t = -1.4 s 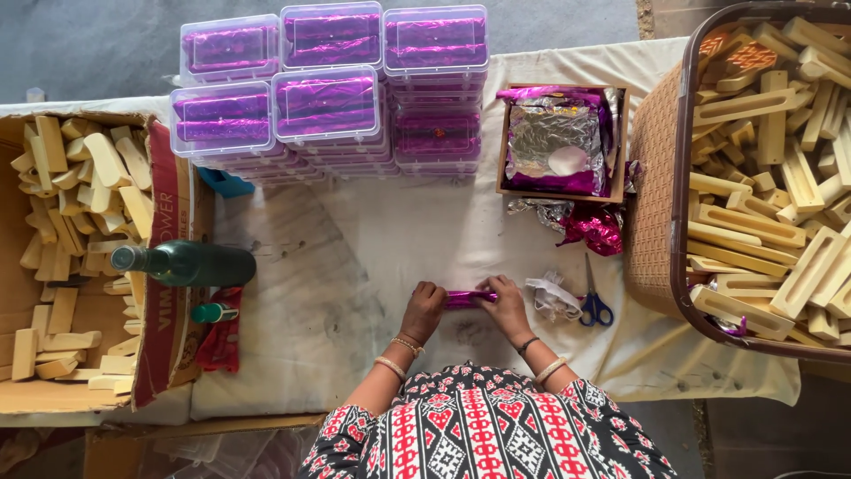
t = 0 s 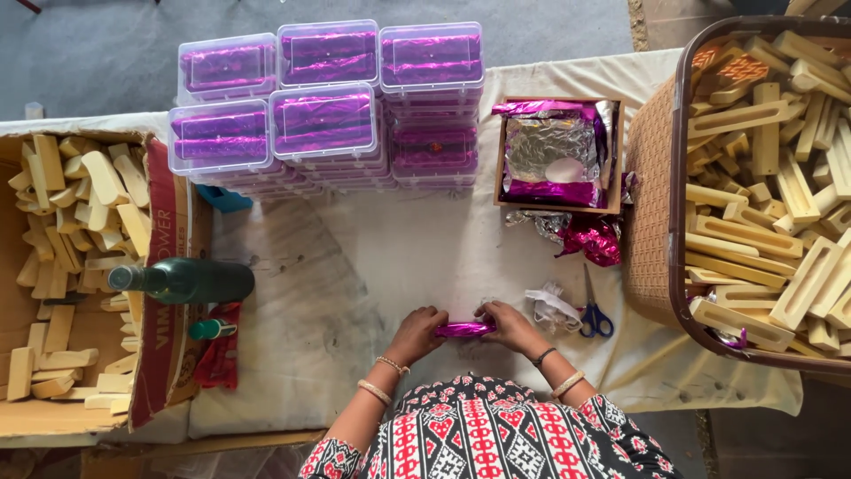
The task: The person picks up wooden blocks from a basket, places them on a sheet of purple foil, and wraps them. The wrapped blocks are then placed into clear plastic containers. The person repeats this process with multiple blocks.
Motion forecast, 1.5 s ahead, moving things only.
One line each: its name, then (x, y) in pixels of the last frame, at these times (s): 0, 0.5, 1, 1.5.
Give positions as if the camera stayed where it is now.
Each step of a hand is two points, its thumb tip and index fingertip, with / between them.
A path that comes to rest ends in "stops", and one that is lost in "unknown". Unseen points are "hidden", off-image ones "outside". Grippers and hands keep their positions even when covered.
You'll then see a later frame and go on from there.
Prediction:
purple foil-wrapped block: (464, 329) (448, 238) (445, 222) (449, 223)
left hand: (444, 338)/(443, 324) (425, 251)/(430, 243) (418, 246)/(429, 234) (420, 242)/(430, 230)
right hand: (482, 337)/(479, 315) (462, 238)/(460, 226) (465, 224)/(459, 206) (472, 236)/(465, 208)

